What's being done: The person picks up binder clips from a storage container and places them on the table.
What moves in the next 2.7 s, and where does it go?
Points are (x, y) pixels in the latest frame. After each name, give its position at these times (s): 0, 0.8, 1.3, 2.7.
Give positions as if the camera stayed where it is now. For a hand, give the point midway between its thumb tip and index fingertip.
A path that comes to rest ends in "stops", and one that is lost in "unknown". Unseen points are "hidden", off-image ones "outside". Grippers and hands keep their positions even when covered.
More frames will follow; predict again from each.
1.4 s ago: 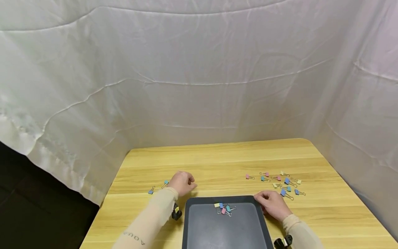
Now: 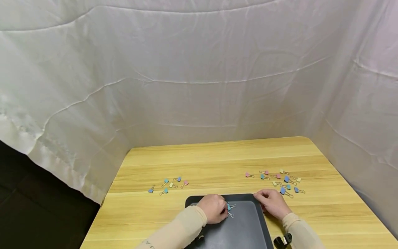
pink binder clip: (229, 212) (238, 218) (220, 186) (192, 175)
left hand: (226, 212) (238, 217) (220, 188) (192, 177)

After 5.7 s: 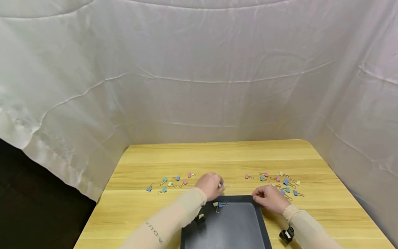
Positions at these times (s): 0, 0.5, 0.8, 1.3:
teal binder clip: (222, 185) (200, 177) (190, 184) (189, 181)
left hand: (225, 187) (202, 178) (193, 186) (191, 184)

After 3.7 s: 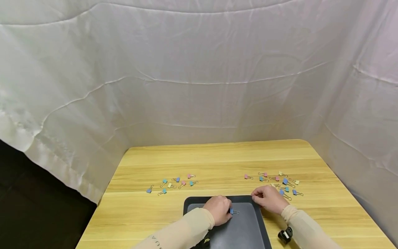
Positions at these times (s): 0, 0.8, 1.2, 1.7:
blue binder clip: (231, 211) (238, 218) (239, 215) (228, 186)
left hand: (232, 214) (239, 220) (239, 215) (229, 189)

